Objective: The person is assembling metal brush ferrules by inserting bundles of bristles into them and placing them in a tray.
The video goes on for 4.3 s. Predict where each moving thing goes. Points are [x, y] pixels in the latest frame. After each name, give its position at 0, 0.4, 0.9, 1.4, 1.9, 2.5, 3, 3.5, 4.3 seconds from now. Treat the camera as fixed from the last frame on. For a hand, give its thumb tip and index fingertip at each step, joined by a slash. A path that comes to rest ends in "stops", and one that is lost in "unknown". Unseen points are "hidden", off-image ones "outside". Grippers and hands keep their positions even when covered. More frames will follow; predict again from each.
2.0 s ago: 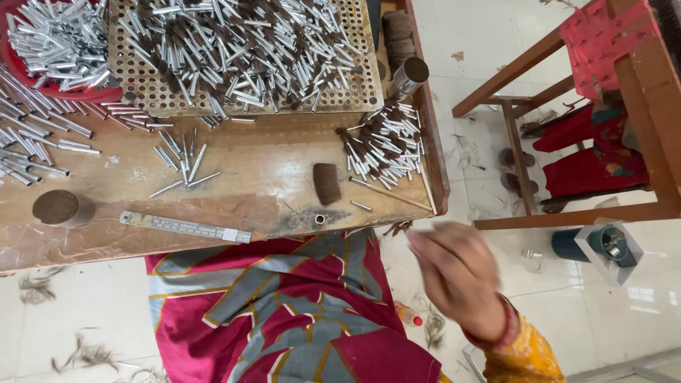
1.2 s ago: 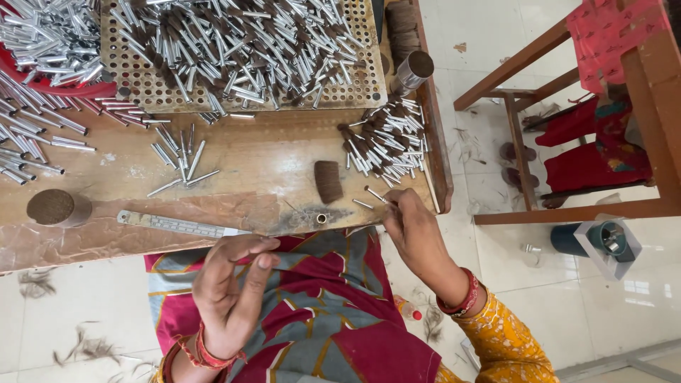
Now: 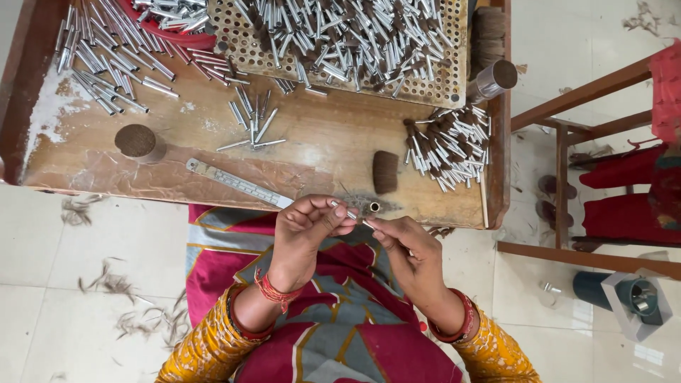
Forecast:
wooden stick with metal tip: [392, 238] [390, 237] [431, 205] [437, 195] stops
silver metal ferrule: [344, 211] [353, 215] [352, 200] [371, 225] [374, 229] [374, 227] [377, 228] [347, 225] [363, 246]
left hand: [338, 211]/[341, 204] [348, 217]/[351, 208] [349, 209]/[350, 196] [367, 230]/[367, 220] [371, 239]/[371, 229] [367, 237]/[366, 222] [356, 262]/[355, 247] [342, 233]/[346, 223] [360, 258]/[359, 252]
right hand: [379, 234]/[373, 218] [381, 235]/[376, 222] [417, 204]/[417, 197] [377, 225]/[376, 215] [379, 226]/[383, 223] [375, 230]/[379, 222] [378, 239]/[378, 231] [365, 243]/[364, 233] [368, 245]/[369, 242]

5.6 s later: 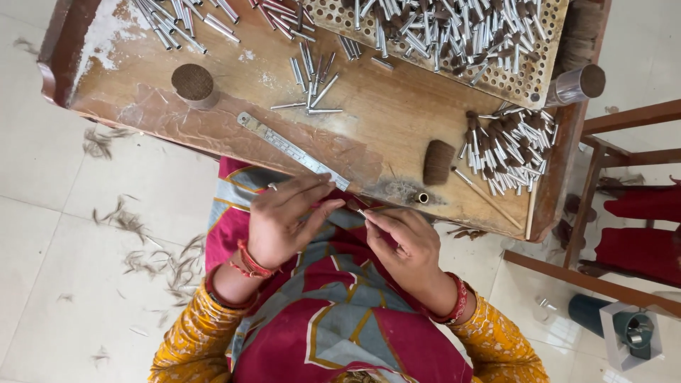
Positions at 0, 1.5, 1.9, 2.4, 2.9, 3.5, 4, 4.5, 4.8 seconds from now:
silver metal ferrule: [362, 213] [368, 214] [391, 226] [404, 233] hidden hidden hidden hidden hidden
left hand: [336, 202]/[330, 183] [364, 222]/[363, 210] [385, 234]/[387, 224] [401, 242]/[398, 234] [435, 169]/[438, 151] [431, 179]/[439, 162] [428, 191]/[451, 147] [429, 183]/[448, 142] [444, 174]/[460, 130]
right hand: [369, 224]/[369, 211] [378, 231]/[379, 222] [403, 226]/[400, 215] [410, 231]/[411, 228] [516, 180]/[521, 171] [455, 220]/[437, 196] [440, 214]/[439, 200] stops

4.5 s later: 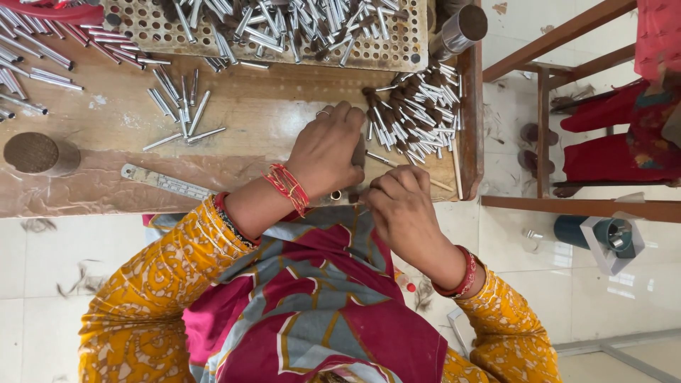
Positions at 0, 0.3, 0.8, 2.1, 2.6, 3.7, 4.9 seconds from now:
small tuft of brown bristles: [355, 196] [356, 195] [353, 200] [370, 181] [361, 203] [340, 193] [334, 196]
left hand: [353, 172]/[357, 124] [352, 163]/[349, 114] [317, 206]/[312, 192] [347, 211]/[352, 208] [347, 221]/[351, 221] [329, 203]/[337, 185] [318, 213]/[307, 167]
right hand: [372, 205]/[364, 196] [368, 203]/[364, 192] [362, 210]/[359, 200] [378, 179]/[373, 159] [376, 205]/[373, 199] [352, 201]/[349, 189] [333, 205]/[332, 189]

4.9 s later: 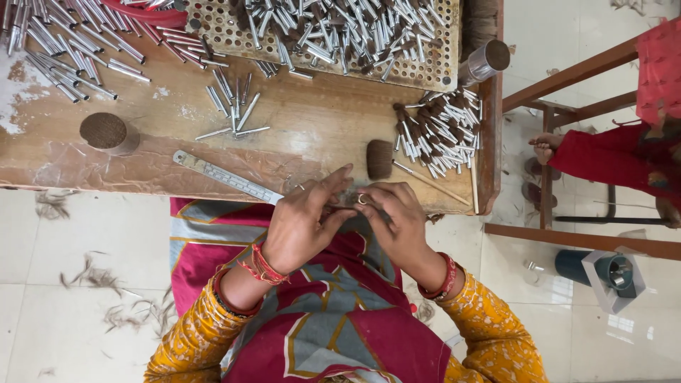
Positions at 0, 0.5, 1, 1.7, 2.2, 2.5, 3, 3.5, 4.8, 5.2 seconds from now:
silver metal ferrule: [233, 119] [233, 119] [233, 119] [233, 119] [233, 119] [233, 119] [233, 119] [233, 119] hidden [279, 147]
small tuft of brown bristles: [363, 199] [359, 196] [360, 196] [359, 195] [357, 194] [361, 194] [362, 220] [362, 218] [364, 224] [372, 218]
left hand: [348, 213]/[346, 168] [336, 209]/[331, 190] [354, 211]/[344, 191] [356, 205]/[350, 192] [351, 204]/[350, 191] [357, 208]/[350, 189] [354, 221]/[363, 224] [346, 220]/[351, 220] [238, 113]/[231, 109] [285, 158]/[290, 131]
right hand: [360, 207]/[362, 192] [358, 205]/[358, 190] [362, 204]/[358, 186] [363, 207]/[358, 189] [361, 203]/[359, 186] [367, 195]/[365, 189] [375, 222]/[371, 218] [385, 222]/[379, 215] [382, 231]/[375, 221] [390, 225]/[387, 217]

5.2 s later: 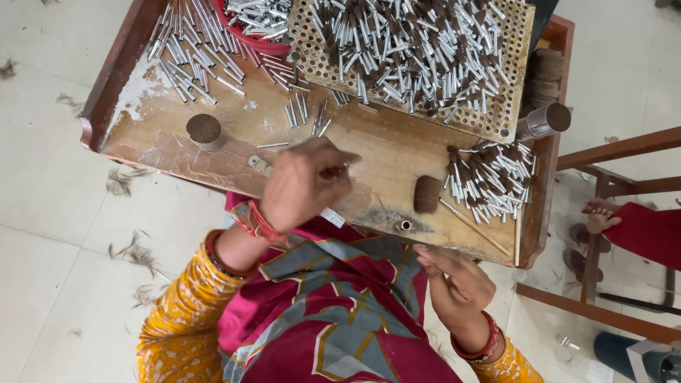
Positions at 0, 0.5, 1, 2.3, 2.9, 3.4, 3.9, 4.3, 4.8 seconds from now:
wooden stick with metal tip: [475, 227] [475, 227] [475, 227] [475, 227] [475, 227] [475, 227] [475, 227] [469, 219] [435, 254]
silver metal ferrule: [343, 167] [401, 240] [408, 255] [404, 251] [408, 253] [405, 247] [412, 251] [396, 223] [394, 213]
left hand: [343, 178]/[353, 156] [398, 260]/[409, 241] [395, 245]/[397, 242] [391, 244]/[392, 239] [393, 248]/[393, 239] [392, 246]/[393, 239] [397, 251]/[397, 242] [394, 231]/[396, 223] [392, 220]/[394, 213]
right hand: [426, 257]/[425, 248] [436, 250]/[436, 242] [420, 263]/[423, 254] [417, 263]/[414, 243] [416, 266]/[419, 245] [411, 271]/[426, 245] [411, 264]/[422, 244] [452, 229]/[457, 216] [436, 257]/[435, 244]

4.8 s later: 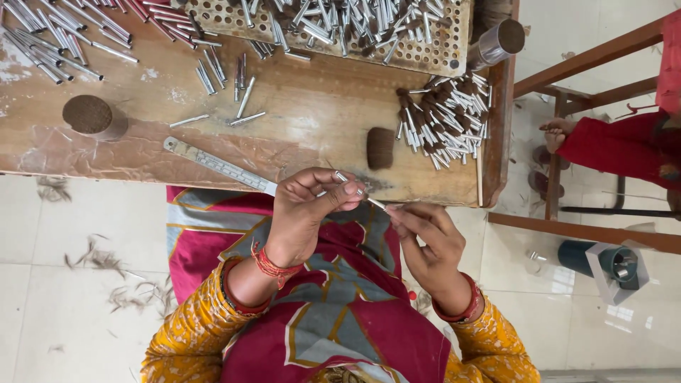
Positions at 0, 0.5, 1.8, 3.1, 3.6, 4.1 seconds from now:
wooden stick with metal tip: [399, 218] [400, 221] [438, 181] stops
silver metal ferrule: [347, 182] [352, 184] [375, 199] [299, 201] [298, 201] [326, 199]
left hand: [348, 188]/[350, 179] [355, 195]/[352, 183] [367, 219]/[365, 205] [261, 210]/[269, 185] [274, 209]/[269, 188] [325, 218]/[326, 205]
right hand: [402, 219]/[397, 207] [400, 221]/[395, 205] [377, 209]/[378, 203] [308, 210]/[302, 200] [306, 214]/[301, 201] [346, 215]/[352, 205]

